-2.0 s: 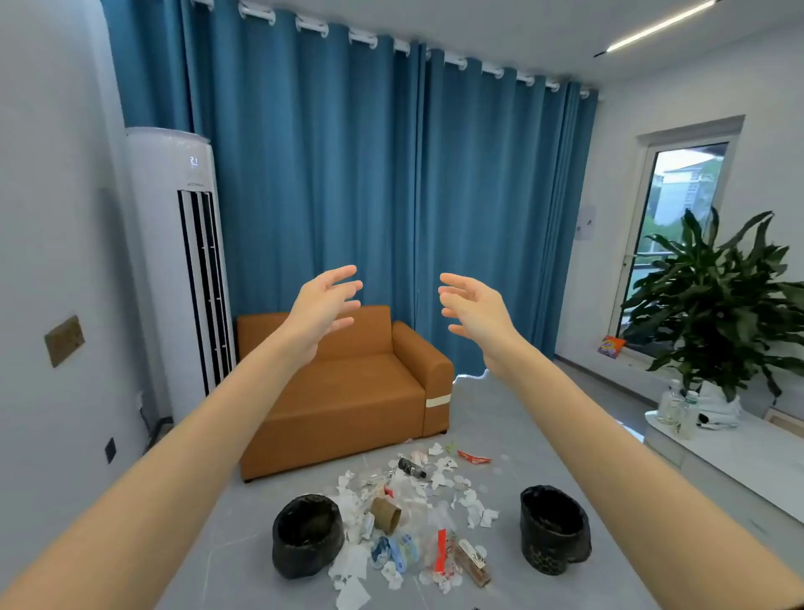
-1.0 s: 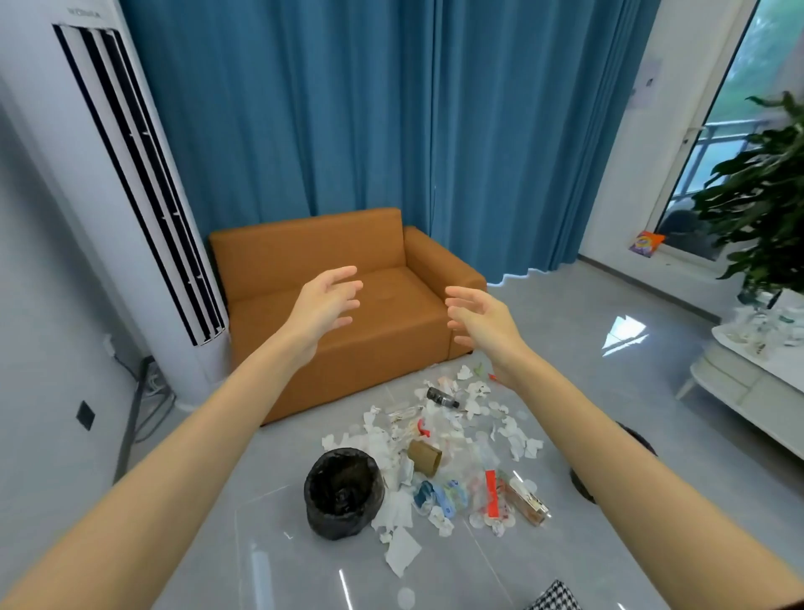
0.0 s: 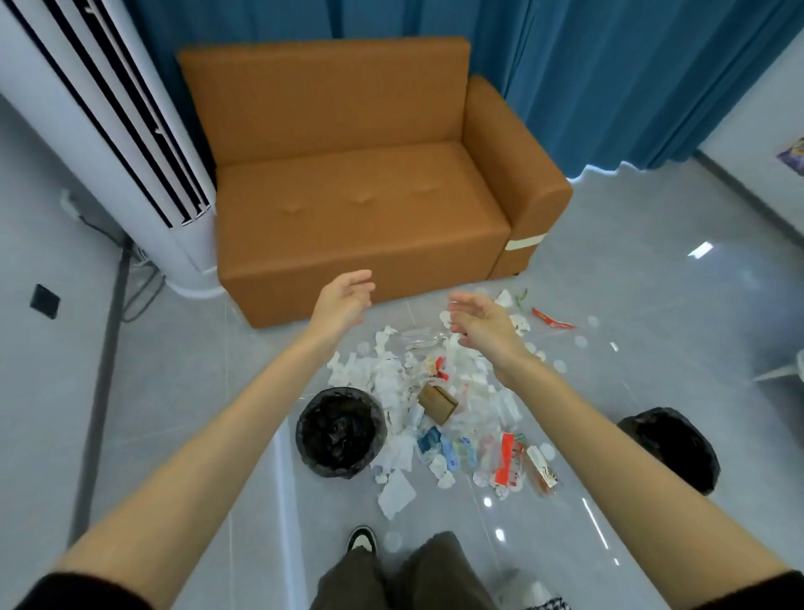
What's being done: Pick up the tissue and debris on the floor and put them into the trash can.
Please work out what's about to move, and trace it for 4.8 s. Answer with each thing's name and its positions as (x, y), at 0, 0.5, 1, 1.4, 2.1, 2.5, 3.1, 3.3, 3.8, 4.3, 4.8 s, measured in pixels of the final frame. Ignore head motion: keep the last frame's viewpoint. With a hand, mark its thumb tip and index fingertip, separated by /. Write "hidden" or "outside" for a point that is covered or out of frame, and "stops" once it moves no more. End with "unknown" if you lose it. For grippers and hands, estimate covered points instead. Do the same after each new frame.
trash can with black liner: (340, 431) (340, 431) (340, 431) (340, 431) (344, 437) (357, 456) (362, 477) (358, 474) (366, 479) (374, 481) (376, 486)
light blue plastic packet: (459, 454) (459, 454) (459, 454) (459, 454) (459, 454) (459, 454) (459, 454) (459, 454) (457, 463) (470, 506) (441, 473)
left hand: (366, 289)/(370, 271) (352, 322)/(351, 305) (364, 382)/(361, 370) (368, 415)/(365, 402) (384, 449)/(373, 433) (378, 478)/(380, 458) (397, 483)/(383, 471) (396, 488)/(380, 467) (388, 499)/(379, 472) (422, 499)/(423, 476) (389, 497)/(378, 481)
right hand: (455, 311)/(448, 295) (429, 309)/(420, 303) (411, 362)/(402, 358) (403, 397)/(397, 392) (412, 413)/(405, 407) (421, 436)/(411, 428) (413, 447)/(403, 438) (426, 454)/(417, 446) (461, 467)/(450, 442) (467, 490)/(459, 481) (447, 454)/(449, 458)

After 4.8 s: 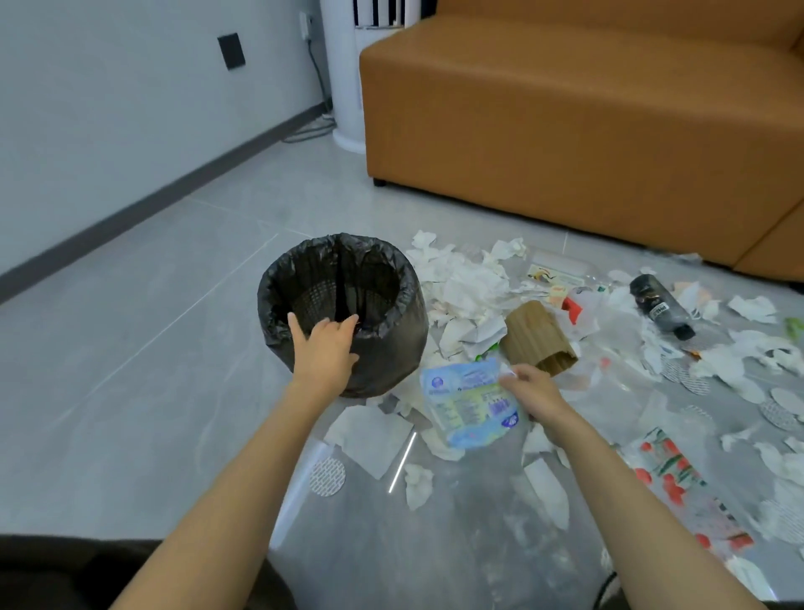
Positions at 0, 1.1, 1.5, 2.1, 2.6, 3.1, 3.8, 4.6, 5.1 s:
trash can with black liner: (343, 313) (304, 315) (306, 310) (308, 318) (340, 341) (329, 339) (325, 320) (325, 345) (304, 338)
light blue plastic packet: (469, 402) (340, 337) stops
flat white tissue sheet: (369, 438) (369, 438) (363, 439) (377, 441) (366, 280) (331, 347) (331, 347) (331, 347) hidden
teal and clear wrapper: (484, 388) (484, 388) (484, 388) (484, 388) (484, 388) (484, 388) (478, 395) (384, 285) (356, 317)
left hand: (350, 348)/(352, 310) (272, 352)/(292, 318) (318, 346)/(329, 322) (315, 348)/(331, 326) (344, 374)/(367, 351) (328, 366)/(356, 346) (323, 363)/(346, 336) (330, 375)/(354, 353) (303, 360)/(330, 330)
right hand: (500, 375)/(501, 383) (428, 397)/(419, 390) (384, 450)/(374, 418) (405, 434)/(399, 430) (397, 276)/(395, 275) (465, 314)/(460, 299) (456, 413)/(466, 407) (377, 308)/(375, 285) (458, 376)/(456, 362)

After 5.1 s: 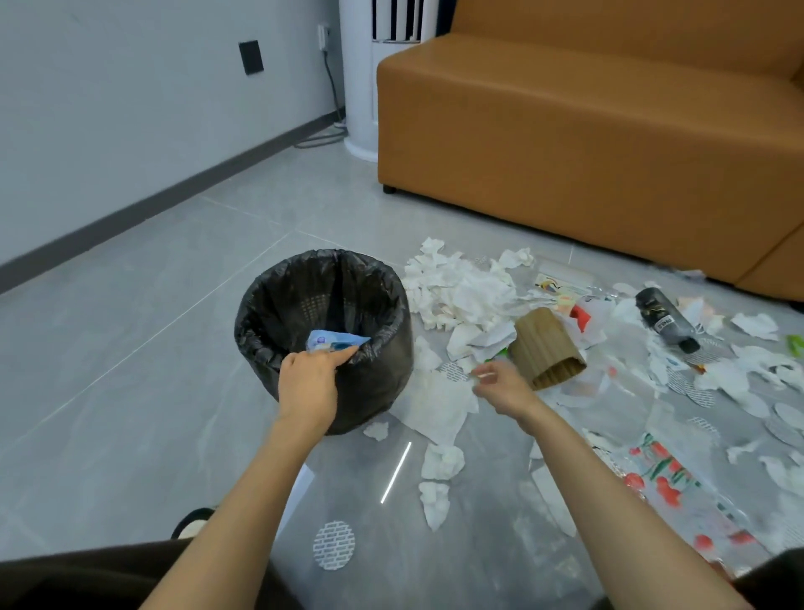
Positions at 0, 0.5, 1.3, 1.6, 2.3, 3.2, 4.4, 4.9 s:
trash can with black liner: (325, 337) (325, 335) (325, 335) (325, 335) (325, 343) (298, 322) stops
teal and clear wrapper: (375, 321) (346, 351) (346, 351) (346, 351) hidden hidden hidden hidden
clear plastic bag: (521, 509) (508, 531) (494, 444) (498, 356) (330, 285) (308, 321) stops
small crumpled tissue: (435, 503) (435, 503) (411, 529) (420, 443) hidden hidden hidden hidden
large white tissue: (435, 405) (435, 405) (435, 405) (435, 405) (435, 405) (435, 405) (435, 409) (477, 317)
tiny tissue scrap: (376, 430) (376, 430) (376, 430) (376, 430) (376, 430) (376, 430) (387, 435) (440, 343)
left hand: (322, 360)/(350, 332) (394, 393)/(423, 353) (405, 517)/(419, 508) (419, 440)/(428, 432) (276, 343)/(248, 302) (300, 359)/(315, 311) (382, 436)/(387, 425) (446, 351)/(445, 340)
right hand: (475, 384)/(472, 370) (507, 526)/(534, 470) (509, 441)/(519, 437) (493, 368)/(507, 368) (379, 303)/(382, 273) (433, 478)/(434, 457) (446, 416)/(443, 405) (488, 325)/(489, 321)

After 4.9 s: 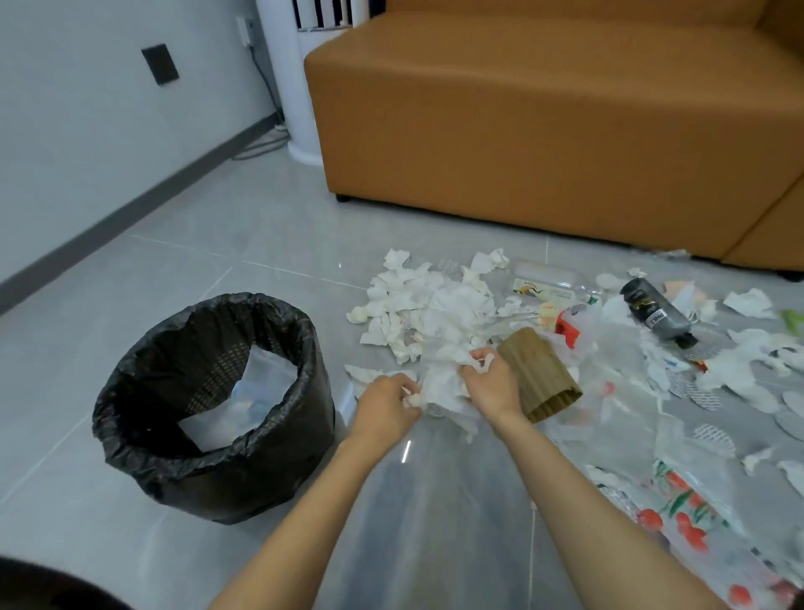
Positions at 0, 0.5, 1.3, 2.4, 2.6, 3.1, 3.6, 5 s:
trash can with black liner: (216, 405) (216, 405) (213, 413) (187, 386) (192, 383) (221, 383) (278, 397) (261, 371)
large white tissue: (446, 381) (338, 367) (101, 433) (101, 433) (101, 433) (101, 433) (101, 433) hidden
tiny tissue scrap: (410, 399) (273, 363) hidden hidden hidden hidden hidden hidden
torn white tissue piece: hidden hidden (326, 360) (360, 421) (359, 443) (385, 365) (308, 293) (313, 336)
left hand: (418, 406)/(416, 390) (284, 359)/(278, 337) (168, 405)/(148, 360) (220, 412)/(232, 405) (225, 408)/(231, 406) (246, 413)/(250, 419) (291, 433)/(295, 438) (263, 423)/(261, 410)
right hand: (464, 364)/(464, 357) (375, 326)/(368, 322) (292, 342)/(294, 297) (346, 457)/(340, 420) (348, 463)/(346, 438) (354, 385)/(363, 392) (280, 320)/(275, 310) outside

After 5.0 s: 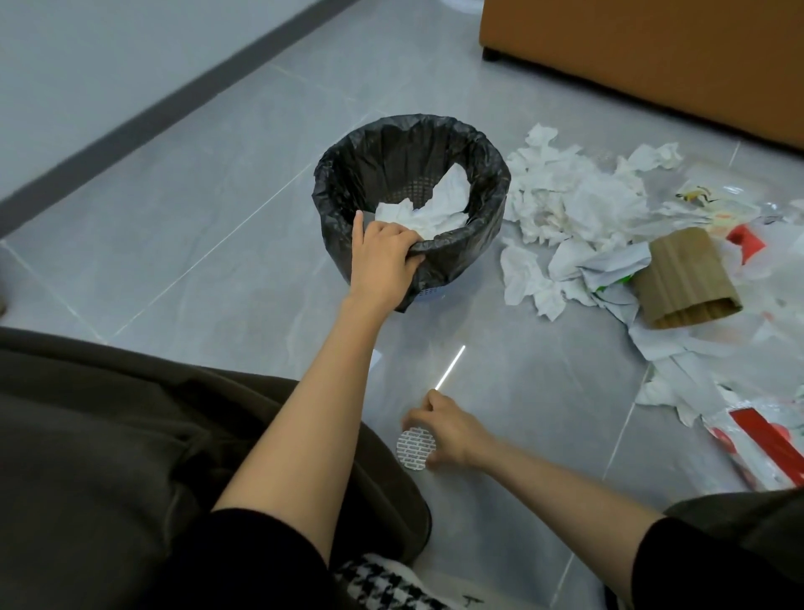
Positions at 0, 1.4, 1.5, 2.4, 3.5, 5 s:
trash can with black liner: (411, 208) (415, 207) (418, 205) (418, 205) (418, 205) (508, 164)
round printed seal: (416, 448) hidden hidden (449, 232) (449, 232) hidden
bunch of white tissues: (533, 282) (533, 282) (533, 282) (542, 283) (504, 122) (562, 127)
white bag with handles: (612, 269) (612, 269) (612, 269) (612, 269) (612, 269) (620, 244)
left hand: (419, 245)/(416, 236) (480, 234)/(490, 186) (520, 231)/(540, 191) (525, 280)/(534, 263) (451, 162)/(472, 111) (545, 213)/(558, 191)
right hand: (424, 458)/(406, 423) (607, 270)/(601, 256) (611, 276)/(608, 261) (548, 301)/(552, 286) (518, 144)/(525, 128) (632, 234)/(629, 232)

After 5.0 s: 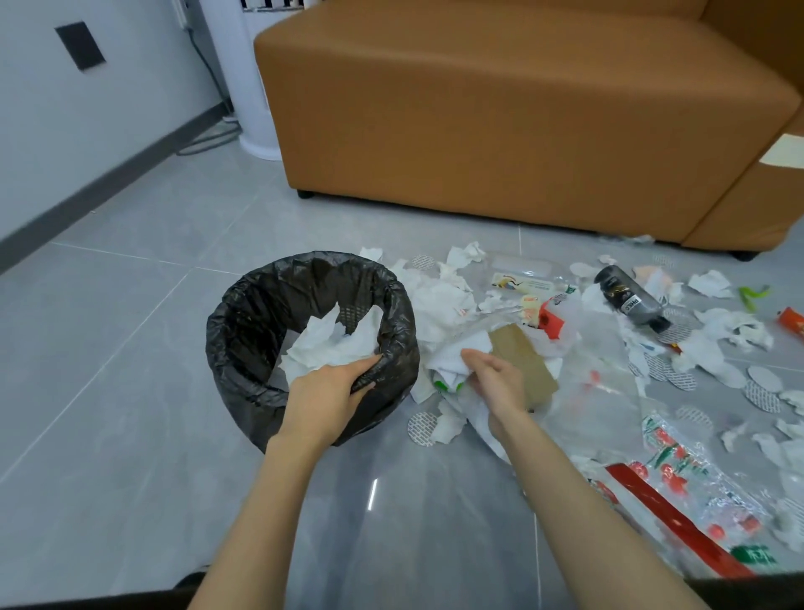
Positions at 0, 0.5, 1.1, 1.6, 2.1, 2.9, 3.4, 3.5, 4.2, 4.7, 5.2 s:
trash can with black liner: (312, 348) (300, 374) (300, 374) (300, 374) (300, 374) (300, 374) (311, 380) (306, 389) (304, 408) (213, 419) (197, 418)
white bag with handles: (460, 361) (468, 267) (362, 273) (317, 292) (251, 300) (313, 360) (342, 362) (344, 369) (343, 400) (218, 440) (218, 440)
brown cardboard sleeve: (524, 365) (524, 365) (524, 365) (524, 365) (524, 365) (524, 365) (524, 365) (524, 365) (524, 365) (524, 365) (450, 402)
left hand: (374, 371)/(380, 343) (403, 393)/(376, 328) (357, 302)/(355, 271) (303, 312)/(295, 288) (275, 303)/(260, 277) (296, 368)/(316, 321) (395, 363)/(367, 316) (393, 384)/(374, 332) (375, 400)/(364, 378) (293, 348)/(291, 310) (322, 380)/(337, 320)
right hand: (463, 356)/(461, 353) (489, 261)/(500, 258) (383, 300)/(367, 276) (430, 248)/(463, 216) (342, 301)/(328, 284) (382, 344)/(346, 326) (414, 330)/(419, 300) (412, 333)/(414, 302) (412, 338)/(408, 308) (344, 365)/(330, 357) (450, 421)/(468, 384)

